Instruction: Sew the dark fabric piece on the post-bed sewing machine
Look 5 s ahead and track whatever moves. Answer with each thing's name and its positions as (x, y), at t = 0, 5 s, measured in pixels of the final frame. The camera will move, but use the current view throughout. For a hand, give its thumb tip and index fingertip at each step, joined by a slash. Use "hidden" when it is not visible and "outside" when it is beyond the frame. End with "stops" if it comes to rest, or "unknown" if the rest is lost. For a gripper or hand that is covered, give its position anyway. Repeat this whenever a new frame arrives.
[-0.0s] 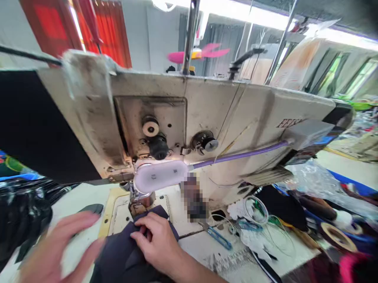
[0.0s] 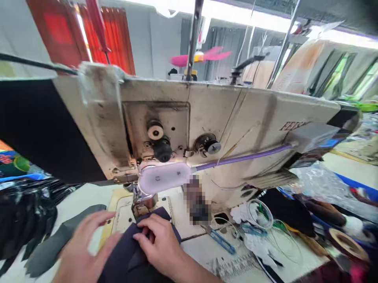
dark navy fabric piece: (129, 258) (118, 252)
stack of grey curved fabric pieces: (59, 240) (79, 225)
right hand: (136, 237)/(136, 229) (138, 225)/(139, 230)

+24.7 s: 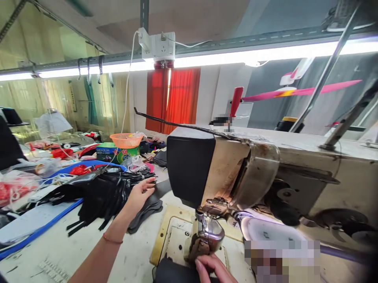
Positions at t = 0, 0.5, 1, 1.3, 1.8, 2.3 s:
left hand: (156, 192)/(158, 185) (177, 258)/(176, 252) outside/(187, 280) outside/(188, 280) outside/(173, 265) outside/(176, 265)

